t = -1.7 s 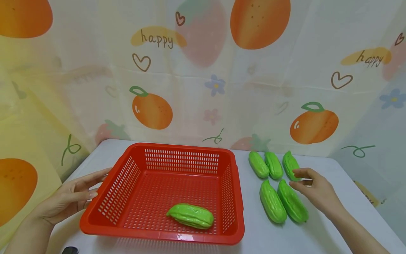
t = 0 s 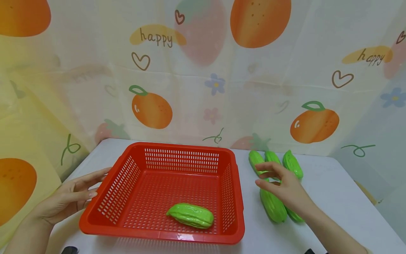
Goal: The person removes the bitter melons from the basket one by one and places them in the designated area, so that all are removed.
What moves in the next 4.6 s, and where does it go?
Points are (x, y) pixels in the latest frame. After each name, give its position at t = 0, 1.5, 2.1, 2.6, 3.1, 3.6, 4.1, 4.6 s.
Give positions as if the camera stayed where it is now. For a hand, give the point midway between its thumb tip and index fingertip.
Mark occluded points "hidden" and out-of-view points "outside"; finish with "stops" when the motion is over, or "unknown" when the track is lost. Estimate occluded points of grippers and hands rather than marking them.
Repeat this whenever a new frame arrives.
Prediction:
right hand: (251, 173) (196, 189) (182, 192) (181, 202) (182, 209) (183, 215) stops

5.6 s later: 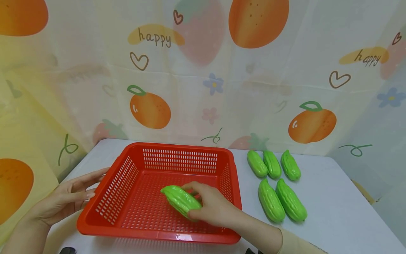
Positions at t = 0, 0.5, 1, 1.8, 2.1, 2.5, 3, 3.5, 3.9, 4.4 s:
green bitter melon: (182, 202) (182, 192) (186, 182) (195, 169) (202, 165) (216, 162) (232, 161) (246, 159) (261, 158) (275, 164)
right hand: (179, 202) (180, 191) (184, 181) (194, 170) (201, 166) (215, 163) (231, 163) (245, 160) (260, 159) (274, 165)

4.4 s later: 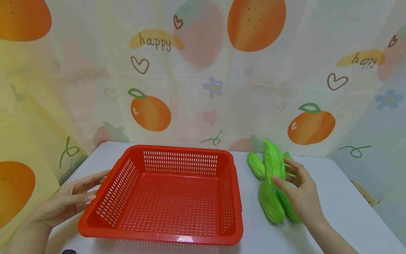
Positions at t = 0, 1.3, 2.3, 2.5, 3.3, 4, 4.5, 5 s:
green bitter melon: (274, 165) (301, 175) (311, 188) (311, 192) (310, 203) stops
right hand: (273, 166) (299, 175) (310, 186) (309, 189) (307, 200) stops

